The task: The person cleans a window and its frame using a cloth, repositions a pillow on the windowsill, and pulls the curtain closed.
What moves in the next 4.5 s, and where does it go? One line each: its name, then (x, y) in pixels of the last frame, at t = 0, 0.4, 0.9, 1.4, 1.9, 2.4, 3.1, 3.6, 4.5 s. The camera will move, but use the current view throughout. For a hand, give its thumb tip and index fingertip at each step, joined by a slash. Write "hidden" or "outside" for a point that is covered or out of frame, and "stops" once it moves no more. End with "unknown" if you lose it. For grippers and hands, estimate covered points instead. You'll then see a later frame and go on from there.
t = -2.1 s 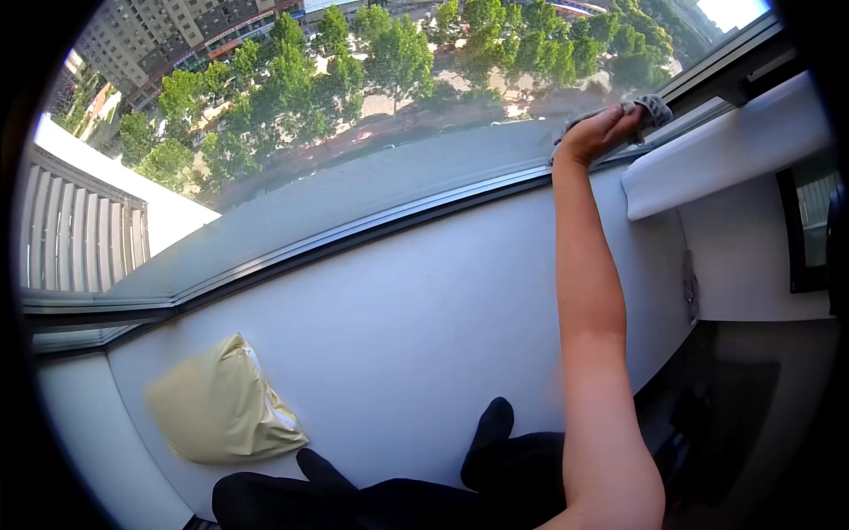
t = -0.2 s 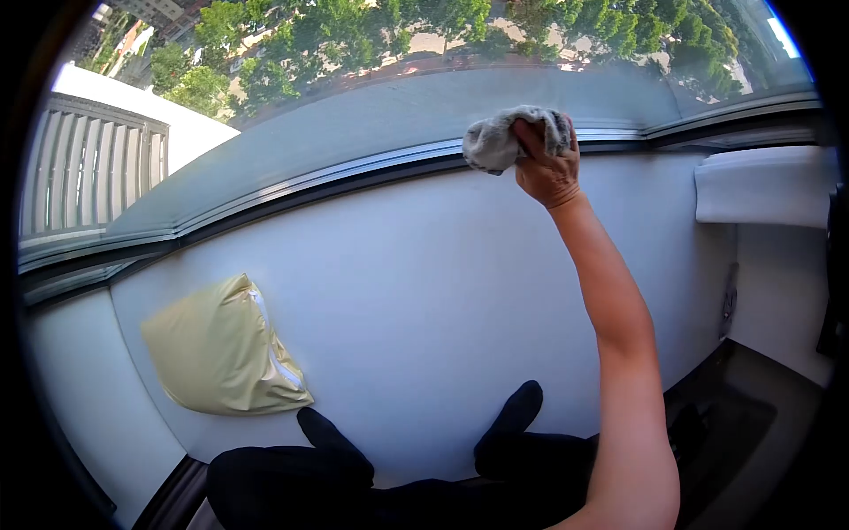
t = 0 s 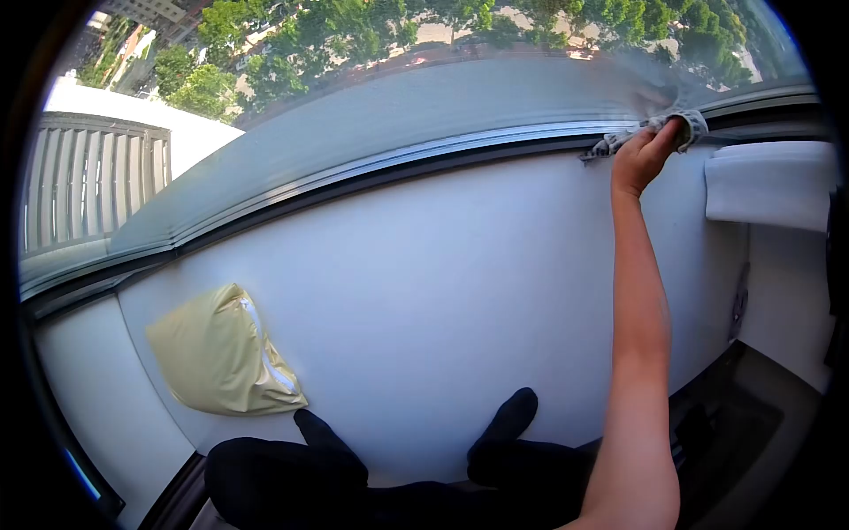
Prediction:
gray cleaning cloth: (663, 129) (635, 130) (477, 151) (212, 233) (167, 269) (104, 336) (233, 338) (305, 495) hidden
right hand: (656, 124)/(681, 111) (632, 134)/(648, 125) (445, 147)/(470, 144) (201, 240)/(216, 229) unknown

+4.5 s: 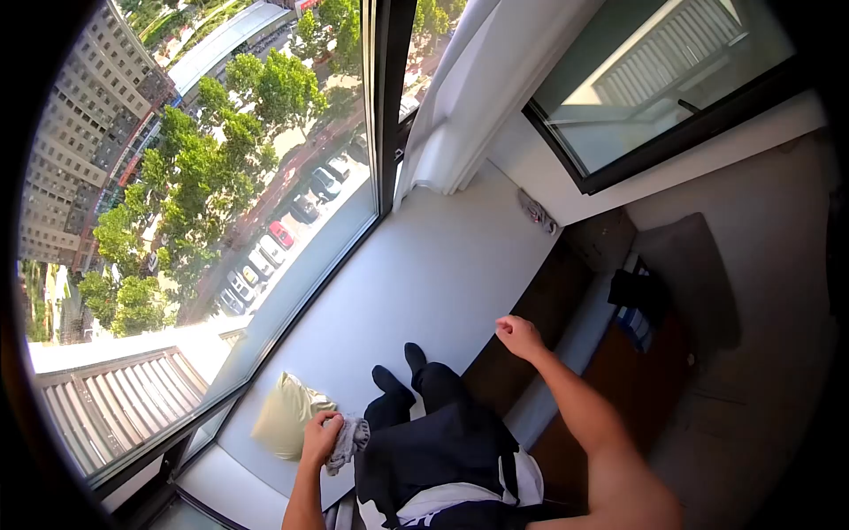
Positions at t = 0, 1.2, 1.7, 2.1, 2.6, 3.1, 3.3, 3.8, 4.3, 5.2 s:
gray cleaning cloth: (346, 440) hidden hidden hidden hidden (400, 463) (405, 462) (388, 473) (299, 518) (358, 437)
white sheer curtain: (491, 66) outside outside outside hidden hidden hidden hidden hidden (129, 404)
left hand: (339, 416)/(338, 415) (354, 422)/(358, 423) unknown
right hand: (499, 325)/(499, 317) outside unknown

